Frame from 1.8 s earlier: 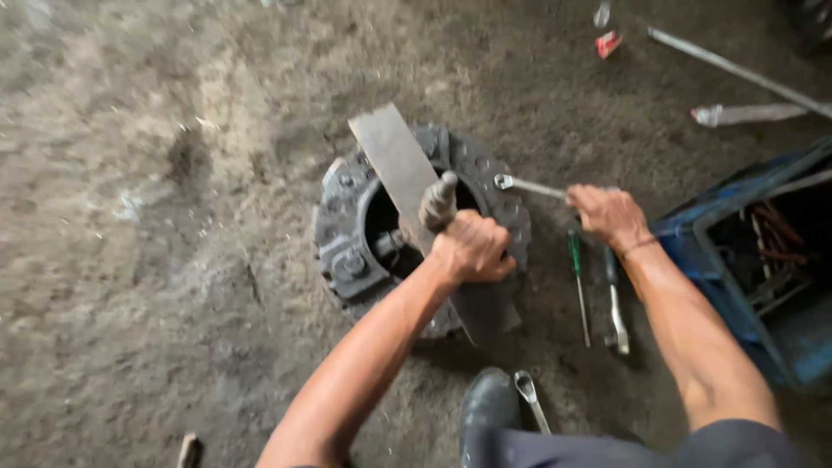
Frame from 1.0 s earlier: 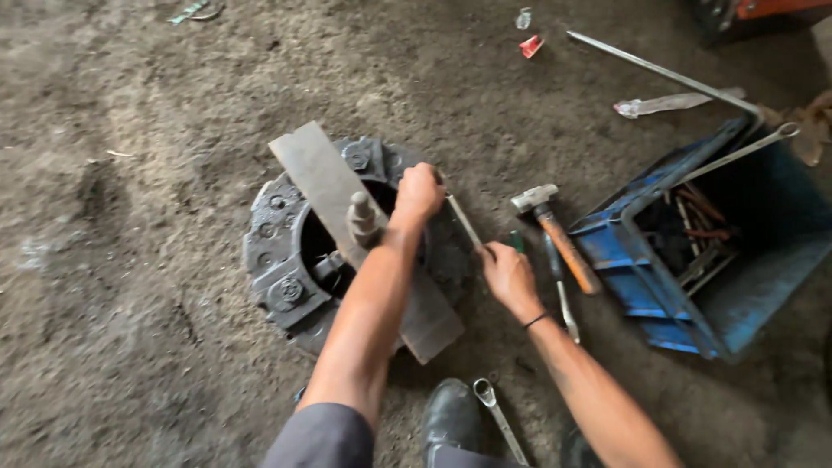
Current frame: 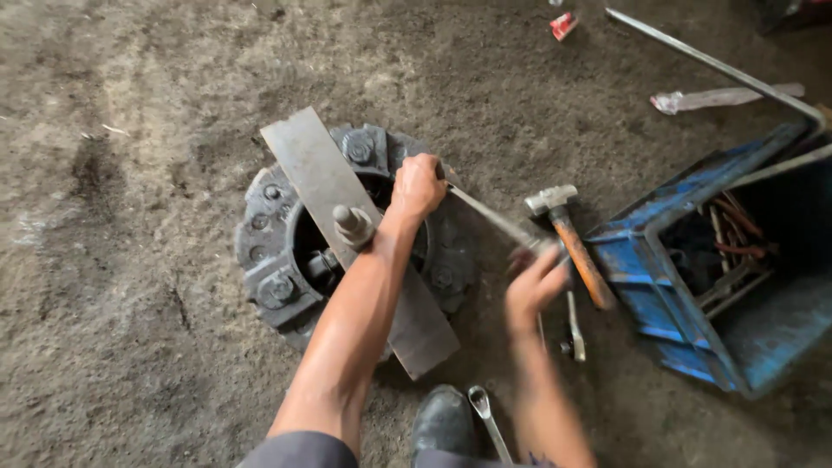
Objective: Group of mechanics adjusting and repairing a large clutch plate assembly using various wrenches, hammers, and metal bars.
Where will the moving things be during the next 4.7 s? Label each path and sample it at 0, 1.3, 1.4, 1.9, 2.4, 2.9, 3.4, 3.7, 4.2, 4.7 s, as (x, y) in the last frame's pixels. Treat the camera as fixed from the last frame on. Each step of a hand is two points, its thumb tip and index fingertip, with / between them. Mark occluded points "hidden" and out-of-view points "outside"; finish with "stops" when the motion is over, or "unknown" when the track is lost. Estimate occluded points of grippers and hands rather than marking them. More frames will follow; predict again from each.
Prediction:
long silver double-ended ring wrench: (497, 218) (504, 167) (499, 152) (474, 237) (503, 147) (487, 230) (509, 154) (494, 238) (492, 157) (501, 193)
right hand: (548, 241)/(529, 247) (554, 132)/(550, 150) (542, 106)/(539, 123) (503, 277)/(501, 275) (558, 113)/(543, 132) (518, 260)/(511, 263) (555, 118)/(534, 144) (525, 266)/(515, 272) (537, 126)/(526, 146) (558, 189)/(538, 189)

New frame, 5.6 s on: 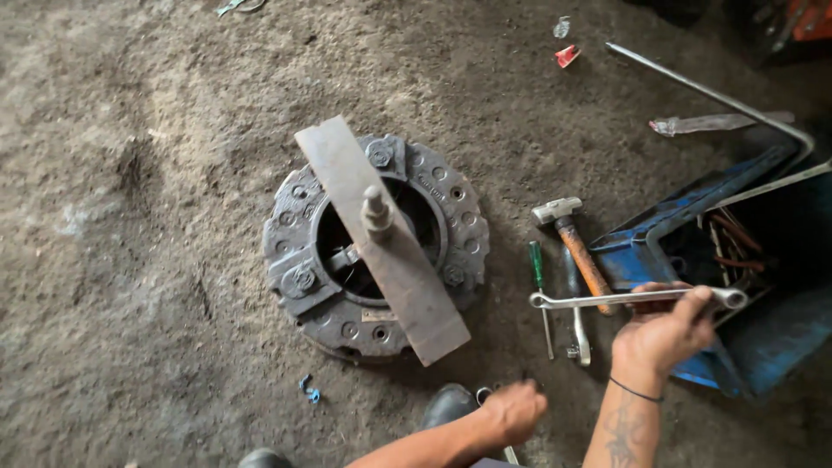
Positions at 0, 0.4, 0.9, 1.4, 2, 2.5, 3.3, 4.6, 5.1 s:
long silver double-ended ring wrench: (634, 298) (645, 285) (215, 108) (233, 186) (234, 182) (221, 190) (260, 232) (242, 145) (243, 147)
left hand: (530, 420)/(530, 414) (590, 404)/(591, 379) (237, 153)/(236, 160) (262, 183)/(261, 185) (260, 184)/(259, 183) (225, 193)/(200, 203) (255, 243)/(244, 254) (279, 158)/(270, 165) (278, 162)/(267, 165)
right hand: (709, 288)/(684, 287) (721, 321)/(685, 306) (380, 271)/(374, 255) (318, 155)/(328, 152) (312, 157)/(325, 158) (330, 182)/(345, 160) (356, 170)/(364, 182) (360, 176)/(371, 182) (363, 175)/(373, 184)

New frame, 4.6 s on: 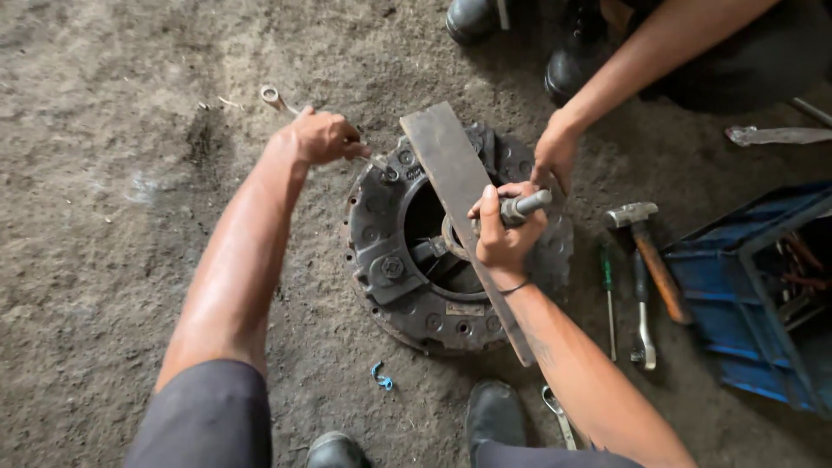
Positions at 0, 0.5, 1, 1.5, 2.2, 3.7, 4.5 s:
long silver double-ended ring wrench: (329, 134) (327, 135) (325, 162) (341, 220) (330, 138) (340, 216) (322, 150)
left hand: (368, 152)/(352, 156) (364, 155)/(347, 155) (353, 171)/(307, 184) (372, 191)/(358, 199) (367, 160)/(361, 156) (364, 202)/(346, 208) (344, 158)/(320, 159)

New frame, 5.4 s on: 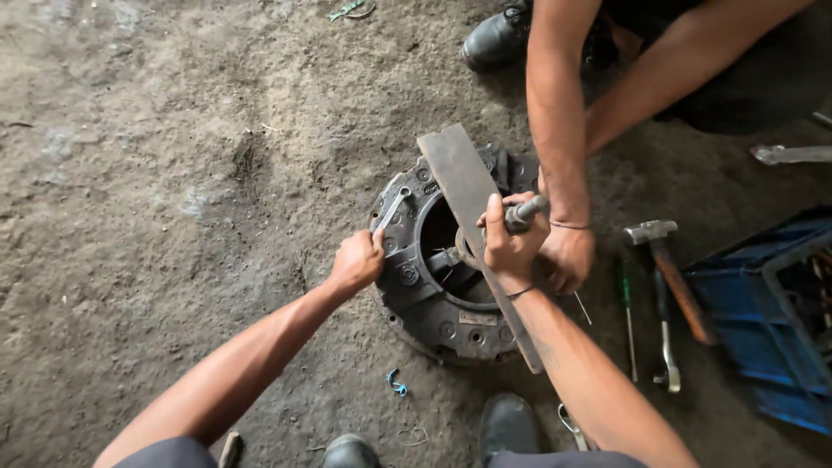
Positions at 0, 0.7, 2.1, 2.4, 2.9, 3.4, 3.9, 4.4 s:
long silver double-ended ring wrench: (373, 237) (352, 161) (341, 201) (347, 164) (359, 142) (364, 227) (339, 163) (351, 209)
left hand: (379, 226)/(368, 243) (368, 167)/(343, 169) (357, 197)/(332, 215) (362, 171)/(339, 173) (371, 151)/(341, 148) (369, 220)/(361, 239) (352, 167)/(316, 174) (345, 212)/(337, 223)

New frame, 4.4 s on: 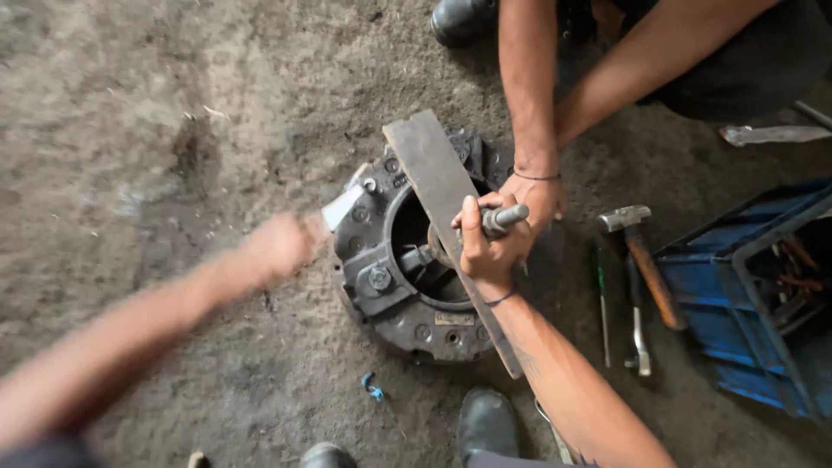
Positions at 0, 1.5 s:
long silver double-ended ring wrench: (318, 224) (372, 159)
left hand: (312, 228)/(304, 239) (375, 189)/(364, 186)

